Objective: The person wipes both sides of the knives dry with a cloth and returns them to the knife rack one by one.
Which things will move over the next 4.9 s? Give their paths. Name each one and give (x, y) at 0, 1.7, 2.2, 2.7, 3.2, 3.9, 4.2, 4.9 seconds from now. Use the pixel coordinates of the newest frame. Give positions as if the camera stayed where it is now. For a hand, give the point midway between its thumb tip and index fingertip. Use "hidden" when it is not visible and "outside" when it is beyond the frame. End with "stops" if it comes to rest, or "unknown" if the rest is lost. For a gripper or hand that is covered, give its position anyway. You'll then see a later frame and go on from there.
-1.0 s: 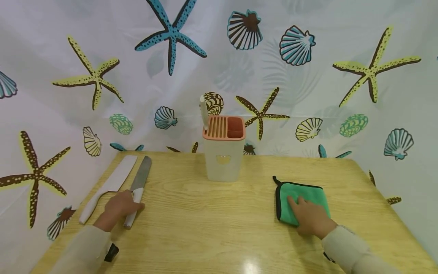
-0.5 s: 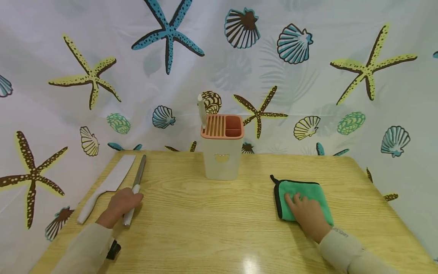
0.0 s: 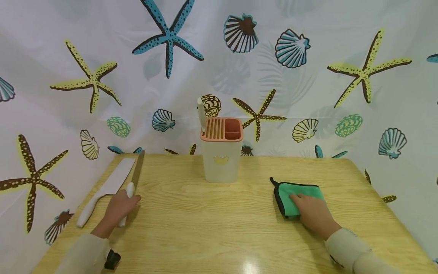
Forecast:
steel-bladed knife with white handle: (131, 187) (175, 195) (205, 198) (216, 198) (225, 205) (232, 206) (234, 204) (234, 201)
green cloth with black trim: (299, 199) hidden (261, 178) (220, 207) (237, 175) (251, 169) (252, 169) (259, 163)
left hand: (141, 196) (187, 211) (214, 216) (218, 219) (229, 225) (234, 227) (236, 226) (238, 223)

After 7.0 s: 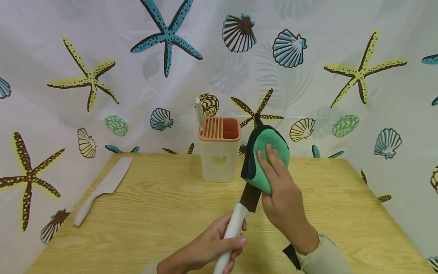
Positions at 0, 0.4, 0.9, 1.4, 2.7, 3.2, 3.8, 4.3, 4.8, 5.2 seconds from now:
steel-bladed knife with white handle: (247, 201) (247, 194) (241, 189) (240, 190) (241, 188) (247, 187) (241, 189) (233, 188) (242, 195) (241, 196)
green cloth with black trim: (266, 158) (285, 160) (296, 164) (233, 206) (257, 158) (269, 135) (249, 176) (234, 190) (252, 146) (249, 152)
left hand: (246, 229) (244, 226) (242, 214) (220, 218) (238, 214) (241, 218) (238, 208) (242, 215) (244, 233) (244, 232)
right hand: (265, 166) (279, 155) (293, 158) (241, 210) (261, 168) (275, 142) (248, 185) (234, 198) (252, 156) (252, 160)

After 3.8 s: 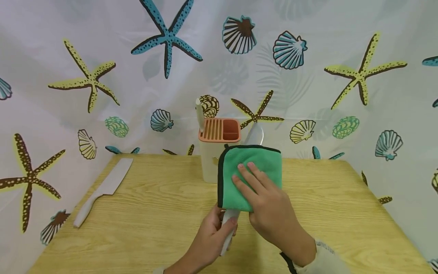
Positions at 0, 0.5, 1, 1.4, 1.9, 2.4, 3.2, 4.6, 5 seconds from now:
steel-bladed knife with white handle: (241, 190) (232, 190) (242, 196) (241, 198) (241, 196) (237, 189) (242, 197) (222, 173) (208, 163)
green cloth with black trim: (249, 177) (235, 192) (254, 147) (251, 153) (277, 143) (235, 200) (256, 159) (263, 212) (265, 215)
left hand: (238, 209) (242, 217) (244, 235) (244, 234) (241, 228) (241, 215) (241, 229) (225, 199) (212, 184)
right hand: (248, 186) (234, 200) (252, 157) (252, 161) (283, 137) (239, 207) (255, 167) (247, 202) (239, 147)

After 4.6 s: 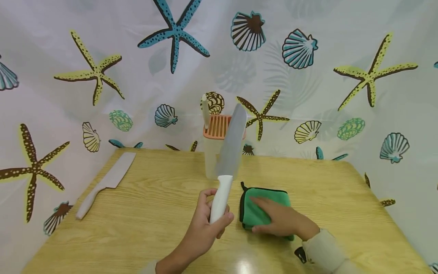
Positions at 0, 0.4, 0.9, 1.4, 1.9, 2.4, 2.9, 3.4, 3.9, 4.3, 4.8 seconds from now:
steel-bladed knife with white handle: (227, 171) (212, 161) (202, 155) (204, 155) (203, 153) (202, 144) (202, 143) (213, 125) (212, 117) (210, 118) (212, 122)
left hand: (229, 198) (217, 182) (204, 163) (206, 164) (207, 159) (203, 148) (205, 144) (224, 115) (223, 105) (215, 100) (220, 110)
right hand: (250, 201) (244, 146) (238, 140) stops

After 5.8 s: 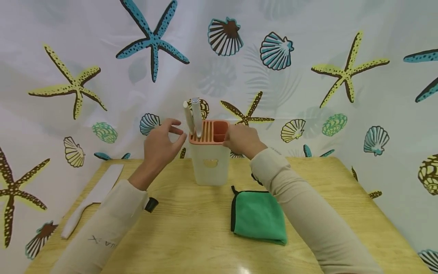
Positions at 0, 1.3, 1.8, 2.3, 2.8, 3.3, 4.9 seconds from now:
white cleaver: (94, 197) (94, 197) (92, 196) (100, 195) (110, 190) (131, 199) (211, 211)
green cloth with black trim: (259, 216) (259, 216) (255, 214) (257, 213) (256, 211) (249, 208) (217, 222)
left hand: (187, 129) (82, 221) (87, 216) (97, 217) (120, 200) (139, 209) (216, 253)
right hand: (225, 144) (250, 207) (252, 221) (250, 211) (250, 212) (254, 211) (214, 230)

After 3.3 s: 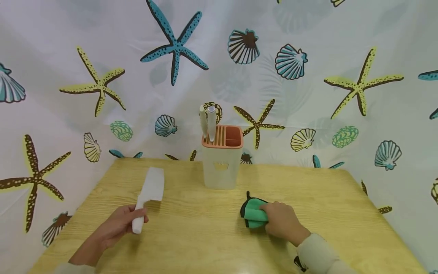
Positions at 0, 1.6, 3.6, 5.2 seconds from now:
white cleaver: (148, 195) (227, 209) (229, 207) (231, 201)
green cloth with black trim: (258, 212) (230, 222) (229, 217) (233, 207)
left hand: (152, 207) (229, 253) (227, 255) (234, 226)
right hand: (264, 215) (228, 230) (232, 220) (233, 213)

